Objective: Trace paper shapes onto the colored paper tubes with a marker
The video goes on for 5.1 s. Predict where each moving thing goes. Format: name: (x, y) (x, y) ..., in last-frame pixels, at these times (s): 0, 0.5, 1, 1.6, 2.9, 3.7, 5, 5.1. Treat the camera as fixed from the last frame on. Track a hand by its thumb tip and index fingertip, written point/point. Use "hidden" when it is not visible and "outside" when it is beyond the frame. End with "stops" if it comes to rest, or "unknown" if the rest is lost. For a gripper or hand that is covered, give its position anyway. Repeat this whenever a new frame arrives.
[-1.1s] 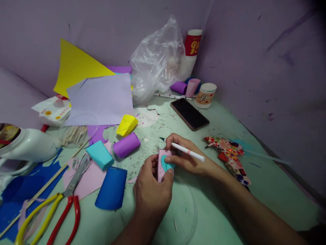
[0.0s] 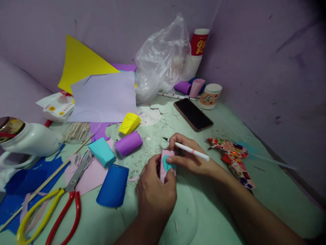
white marker with green tip: (187, 149) (186, 149) (184, 146) (183, 147) (185, 149) (208, 147) (204, 147) (209, 145)
clear round plastic lid: (171, 214) (169, 211) (176, 205) (176, 206) (175, 208) (172, 214) stops
left hand: (168, 168)/(163, 158) (166, 168)/(163, 157) (169, 164)/(161, 155) (169, 163)/(160, 154) (171, 162)/(163, 155) (167, 163)/(164, 157) stops
right hand: (166, 160)/(172, 150) (167, 152)/(171, 150) (174, 160)/(171, 146) (179, 159)/(172, 148) (182, 158)/(174, 151) (188, 145)/(184, 156) (180, 144)/(175, 146) (185, 140)/(179, 137)

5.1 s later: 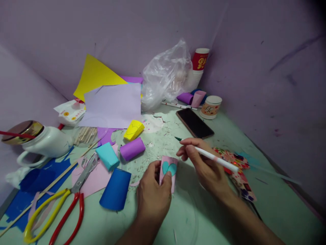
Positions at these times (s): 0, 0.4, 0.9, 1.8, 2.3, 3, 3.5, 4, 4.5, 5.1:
teal paper heart template: (169, 169) (168, 168) (170, 170) (169, 169) (169, 168) (169, 168) (170, 169) (170, 169) (171, 169) (173, 160)
white marker with green tip: (208, 154) (186, 168) (185, 165) (221, 169) (197, 178) (196, 178) (199, 180) (208, 173) (204, 168) (210, 171)
left hand: (167, 171)/(165, 164) (170, 170)/(165, 163) (177, 161)/(170, 160) (170, 160)/(168, 162) (171, 161)/(169, 163) (170, 161)/(169, 162) (172, 162)/(170, 163) (172, 162)/(170, 163) (174, 162)/(171, 162) (172, 156)/(165, 165)
right hand: (185, 148)/(180, 145) (176, 174)/(173, 158) (178, 173)/(174, 156) (199, 162)/(190, 161) (175, 174)/(171, 173) (177, 175)/(172, 178) (180, 177)/(176, 180) (188, 169)/(184, 173) (189, 162)/(187, 152) (194, 160)/(190, 151)

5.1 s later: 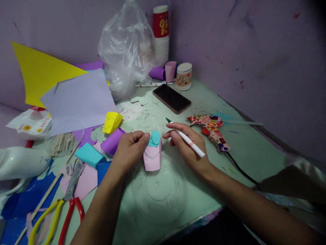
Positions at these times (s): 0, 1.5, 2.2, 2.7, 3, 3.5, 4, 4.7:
teal paper heart template: (154, 140) (135, 153) stops
white marker with green tip: (186, 138) (185, 159) (185, 160) (186, 159) (185, 158) (186, 159) (186, 160) (173, 143)
clear round plastic lid: (159, 189) (161, 193) (161, 192) (160, 192) (161, 192) (161, 192) (161, 193) (162, 196)
left hand: (151, 136)/(147, 147) (156, 164)/(145, 152) (156, 164)/(146, 152) (156, 164)/(146, 152) (155, 164)/(146, 152) (156, 164)/(146, 152) (156, 165)/(145, 152) (148, 162)/(141, 150)
right hand: (171, 133)/(166, 126) (169, 158)/(165, 161) (167, 158)/(164, 163) (168, 156)/(166, 163) (168, 156)/(165, 162) (169, 158)/(165, 162) (170, 159)/(167, 164) (158, 150)/(160, 133)

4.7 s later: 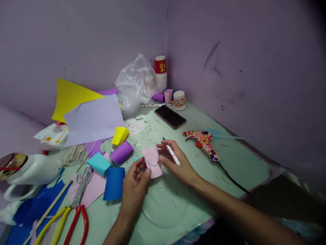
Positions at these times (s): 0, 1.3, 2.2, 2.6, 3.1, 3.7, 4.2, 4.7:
pink paper tube: (152, 163) (147, 157) (148, 169) (159, 167) (156, 164) (158, 164) stops
teal paper heart template: (139, 163) (139, 163) (139, 163) (139, 163) (139, 162) (144, 162) (141, 163) (149, 154)
white marker with green tip: (172, 152) (156, 139) (177, 134) (191, 151) (170, 150) stops
clear round plastic lid: (163, 199) (154, 194) (157, 199) (166, 197) (167, 182) (167, 191) stops
dark blue paper tube: (114, 184) (108, 187) (114, 181) (114, 181) (116, 171) (109, 172) (113, 167) (113, 167)
left hand: (151, 168)/(145, 159) (144, 175)/(138, 183) (150, 181)/(157, 170) (160, 177)/(163, 175) (145, 167)/(143, 163) (142, 165)/(140, 165) (136, 165)/(138, 166) (150, 150)/(153, 156)
right hand: (159, 158)/(161, 145) (153, 147)/(147, 134) (169, 129)/(162, 125) (174, 150)/(168, 142) (163, 152)/(157, 145) (164, 149)/(160, 142) stops

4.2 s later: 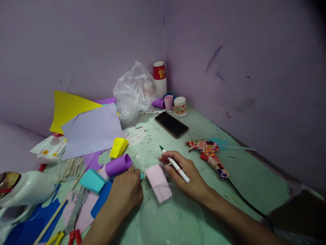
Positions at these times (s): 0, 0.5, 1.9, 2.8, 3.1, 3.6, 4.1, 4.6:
teal paper heart template: (142, 176) (149, 169) (156, 179) stops
white marker with green tip: (175, 165) (174, 165) (169, 164) stops
left hand: (136, 182)/(138, 182) (150, 168)/(153, 173) (147, 173)/(146, 171) (153, 174)/(150, 171) (154, 175)/(152, 172) (155, 174)/(152, 174) (155, 174)/(152, 175) (158, 179)/(152, 169)
right hand: (166, 166)/(162, 158) (165, 167)/(160, 159) (159, 170)/(156, 159) (164, 173)/(158, 158) (163, 173)/(156, 161) stops

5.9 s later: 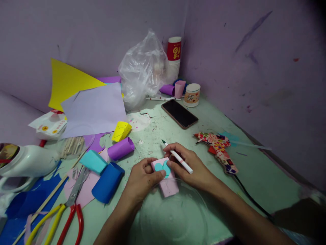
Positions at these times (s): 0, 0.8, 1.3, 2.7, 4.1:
white marker with green tip: (178, 157) (176, 144) (168, 150) (169, 147) (175, 145)
clear round plastic lid: (174, 216) (173, 214) (174, 207) stops
right hand: (168, 163)/(164, 153) (164, 145)/(162, 155) (157, 154)/(157, 164) (161, 148)/(161, 159) (167, 145)/(168, 156)

